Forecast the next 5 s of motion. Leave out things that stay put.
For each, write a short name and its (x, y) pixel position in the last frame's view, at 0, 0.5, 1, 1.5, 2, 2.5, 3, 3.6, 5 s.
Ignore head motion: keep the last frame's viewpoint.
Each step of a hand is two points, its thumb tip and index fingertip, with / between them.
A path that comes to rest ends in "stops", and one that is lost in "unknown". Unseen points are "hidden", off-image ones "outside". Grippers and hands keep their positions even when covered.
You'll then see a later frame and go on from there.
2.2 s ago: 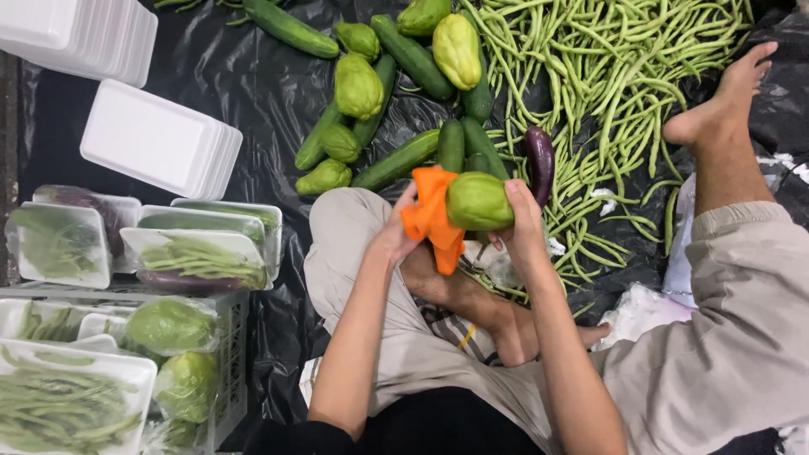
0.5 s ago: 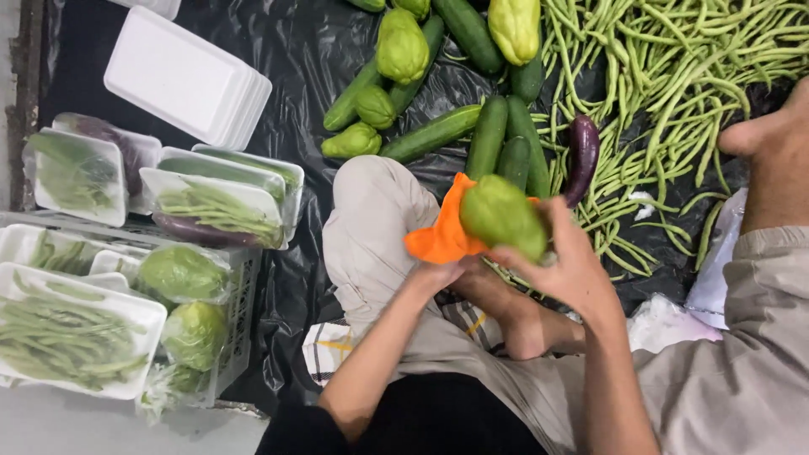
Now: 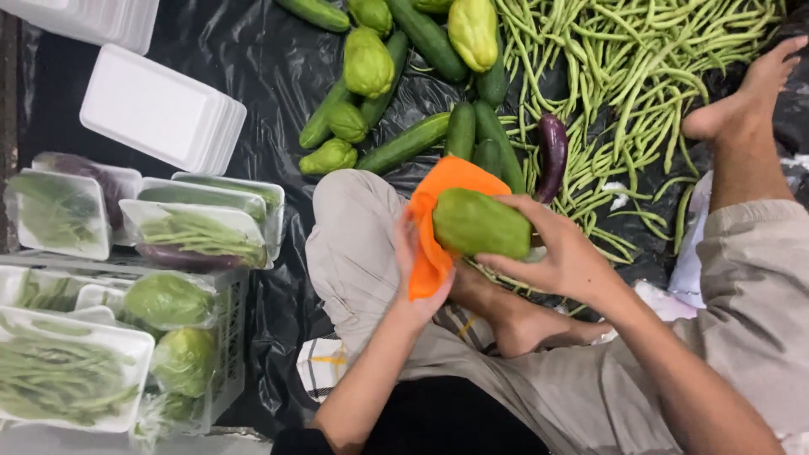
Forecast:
green chayote: (482, 225) (524, 228) (507, 237) (524, 230) (563, 219) (518, 206) (552, 194) (531, 237) (554, 256)
orange cloth: (434, 221) (475, 212) (461, 224) (448, 235) (454, 217) (473, 258) (437, 224) (473, 255) (557, 214)
left hand: (426, 227)/(418, 198) (468, 227)/(479, 190) (452, 196)/(474, 173) (453, 207)/(466, 193) (510, 217)/(491, 171) (499, 220)/(491, 242) (495, 232)/(478, 208) (508, 210)/(508, 178) (526, 227)/(517, 187)
right hand: (487, 265)/(491, 197) (528, 222)/(523, 208) (506, 246)/(512, 227) (554, 203)/(530, 192) (648, 157)/(548, 172) (497, 240)/(532, 169) (592, 165)/(532, 155) (515, 245)/(509, 196) (578, 205)/(535, 197)

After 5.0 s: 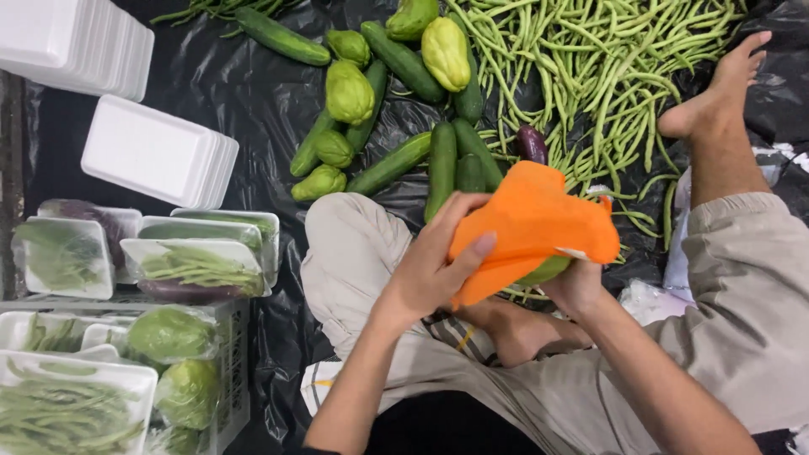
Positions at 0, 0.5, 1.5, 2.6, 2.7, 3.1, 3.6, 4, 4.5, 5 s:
green chayote: (542, 268) (494, 237) (504, 224) (509, 213) (514, 210) (536, 197) (368, 207) (399, 195) (406, 192) (415, 220)
orange cloth: (531, 230) (469, 202) (427, 176) (447, 244) (452, 242) (450, 235) (450, 235) (453, 228) (493, 215) (435, 203)
left hand: (498, 246)/(491, 206) (417, 208)/(445, 220) (426, 226)/(440, 213) (423, 228)/(440, 195) (408, 228)/(428, 195) (434, 236)/(447, 203) (331, 198)/(382, 190) (369, 181)/(399, 182) (381, 174)/(403, 174) (396, 190)/(414, 187)
right hand: (561, 217)/(522, 210) (482, 256)/(505, 195) (546, 208)/(514, 186) (506, 233)/(530, 178) (531, 217)/(537, 177) (592, 187)/(540, 173) (447, 259)/(444, 224) (433, 264)/(437, 241) (530, 224)/(536, 224) (441, 201)/(456, 184)

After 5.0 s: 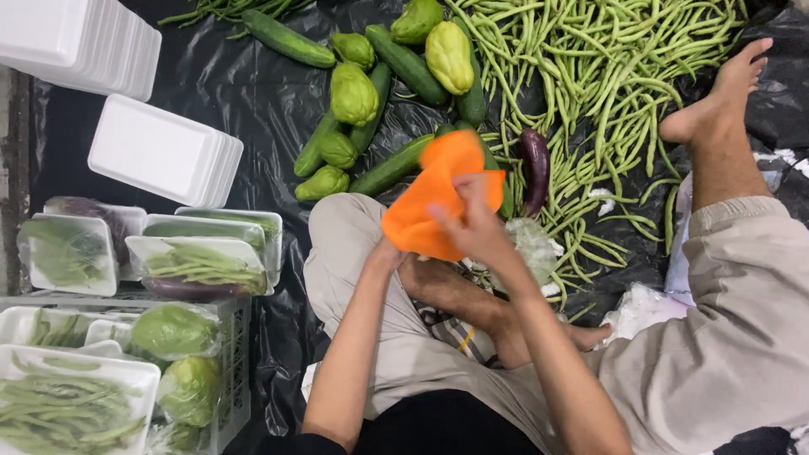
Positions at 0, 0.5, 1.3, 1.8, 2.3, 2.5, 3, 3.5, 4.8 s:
green chayote: (419, 221) (425, 244) (413, 232) (432, 232) (427, 234) (433, 240) (438, 220) (412, 231) hidden
orange cloth: (440, 202) (441, 218) (443, 215) (471, 213) (457, 219) (467, 224) (481, 212) (430, 184) (438, 232)
left hand: (400, 192)/(418, 189) (421, 210)/(436, 209) (410, 197)/(430, 199) (432, 203)/(441, 197) (428, 204)/(438, 199) (437, 210)/(444, 204) (428, 198)/(439, 194) (408, 181)/(431, 178) (417, 180)/(441, 183)
right hand: (445, 200)/(460, 185) (443, 185)/(448, 190) (435, 201)/(451, 179) (465, 185)/(458, 182) (450, 191)/(465, 215) (458, 191)/(482, 225) (480, 175)/(481, 180) (436, 227)/(430, 179) (461, 259)/(459, 238)

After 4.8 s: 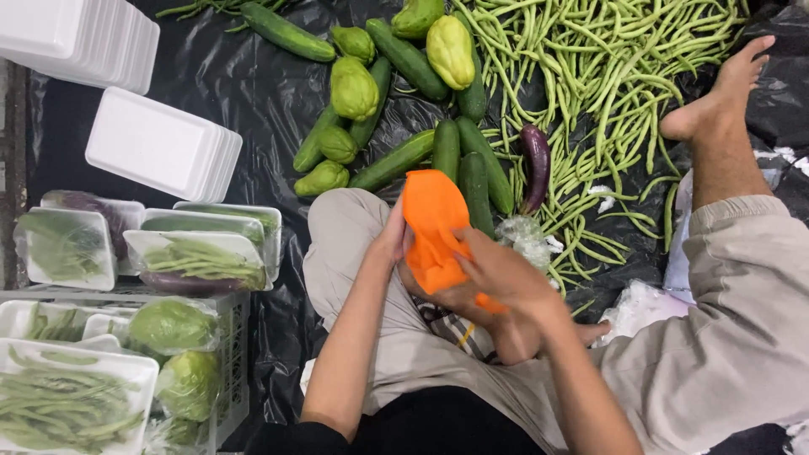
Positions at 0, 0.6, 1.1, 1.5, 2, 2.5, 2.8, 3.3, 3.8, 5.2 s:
green chayote: hidden (409, 222) (406, 225) (406, 219) (405, 212) (431, 198) (428, 199) (423, 200) (419, 193) hidden
orange cloth: (437, 230) (447, 182) (438, 208) (429, 218) (428, 213) (448, 237) (418, 203) (445, 227) (453, 213) (430, 222)
left hand: (416, 179)/(440, 181) (396, 185)/(422, 186) (394, 181)/(419, 183) (402, 184)/(422, 190) (398, 177)/(424, 183) (411, 181)/(427, 181) (406, 187)/(423, 183) (415, 191)/(420, 178) (407, 178)/(412, 176) (422, 200)/(431, 178)
right hand: (460, 258)/(458, 237) (425, 221)/(428, 188) (408, 194)/(420, 180) (407, 214)/(428, 193) (422, 198)/(434, 201) (450, 219)/(446, 208) (400, 209)/(408, 175) (445, 195)/(444, 189) (470, 202)/(467, 194) (449, 204)/(451, 195)

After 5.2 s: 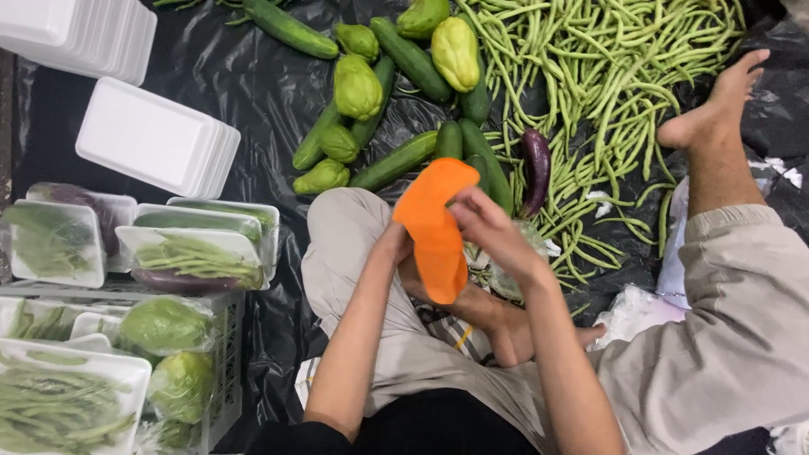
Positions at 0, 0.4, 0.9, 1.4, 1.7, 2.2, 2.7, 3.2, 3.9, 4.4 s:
orange cloth: (435, 225) (429, 225) (444, 214) (525, 213) (451, 216) (427, 220) (437, 257) (417, 198) (449, 209) (451, 212)
left hand: (424, 202)/(433, 181) (428, 213)/(436, 184) (431, 222)/(438, 184) (421, 183)/(421, 170) (420, 187)/(425, 180) (413, 187)/(411, 171) (411, 181)/(408, 160) (416, 186)/(428, 173) (434, 199)/(457, 198) (423, 201)/(440, 193)
right hand: (455, 207)/(456, 199) (434, 215)/(459, 173) (459, 185)/(464, 178) (507, 236)/(517, 228) (456, 177)/(472, 154) (440, 196)/(446, 201) (449, 257)/(446, 244) (436, 219)/(444, 193) (453, 175)/(474, 180) (457, 164)/(481, 191)

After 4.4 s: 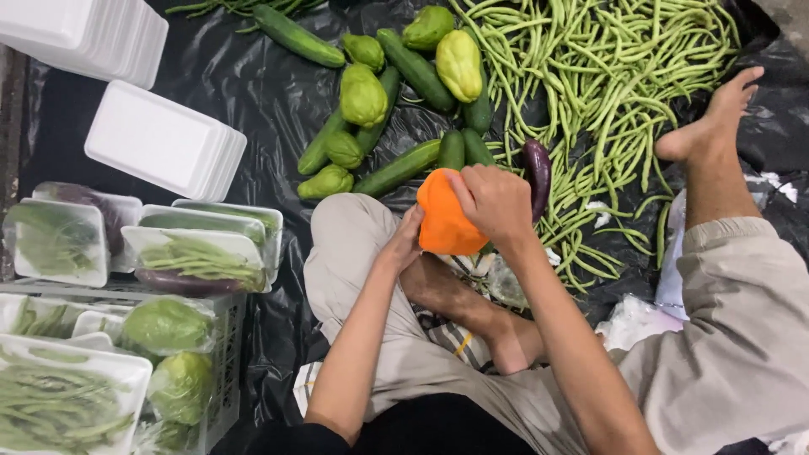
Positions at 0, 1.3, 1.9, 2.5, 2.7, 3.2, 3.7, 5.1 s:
orange cloth: (447, 215) (440, 226) (437, 212) (417, 253) (448, 202) (419, 209) (448, 230) (429, 246)
left hand: (418, 205)/(435, 197) (405, 202)/(411, 190) (410, 193)/(424, 183) (405, 182)/(422, 188) (406, 185)/(424, 187) (407, 185)/(434, 186) (413, 186)/(420, 178) (396, 182)/(427, 179)
right hand: (453, 168)/(476, 195) (448, 198)/(478, 207) (429, 195)/(443, 187) (423, 251)/(425, 224) (448, 196)/(460, 173) (422, 199)/(435, 197) (450, 217)/(456, 209) (441, 241)/(448, 206)

